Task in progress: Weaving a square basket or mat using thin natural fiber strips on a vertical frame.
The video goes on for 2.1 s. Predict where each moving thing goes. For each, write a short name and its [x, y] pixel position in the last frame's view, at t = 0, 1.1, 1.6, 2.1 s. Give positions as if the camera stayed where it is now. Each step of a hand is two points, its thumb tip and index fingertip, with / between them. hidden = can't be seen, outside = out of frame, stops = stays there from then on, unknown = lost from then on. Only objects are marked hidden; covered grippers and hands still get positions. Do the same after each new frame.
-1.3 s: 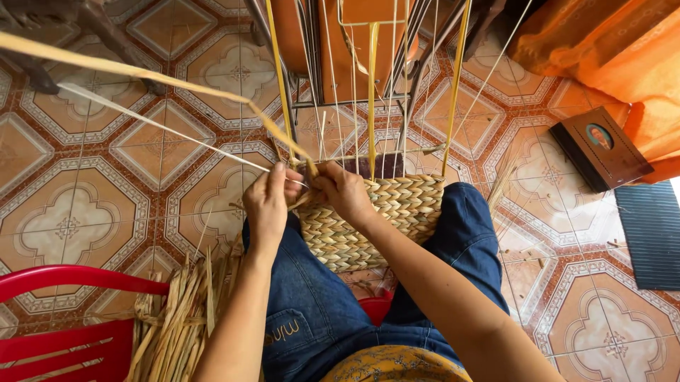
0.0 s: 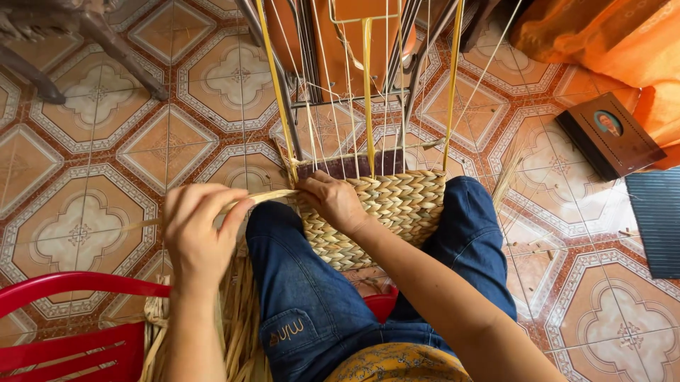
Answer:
long tan fiber strip: [257, 197] [293, 187] [292, 199] [264, 203]
left hand: [251, 204]/[242, 203] [289, 188]/[296, 184] [271, 185]/[274, 185] [214, 196]/[234, 198]
right hand: [300, 196]/[300, 186] [306, 208]/[299, 189] [339, 202]/[330, 195] [321, 208]/[313, 205]

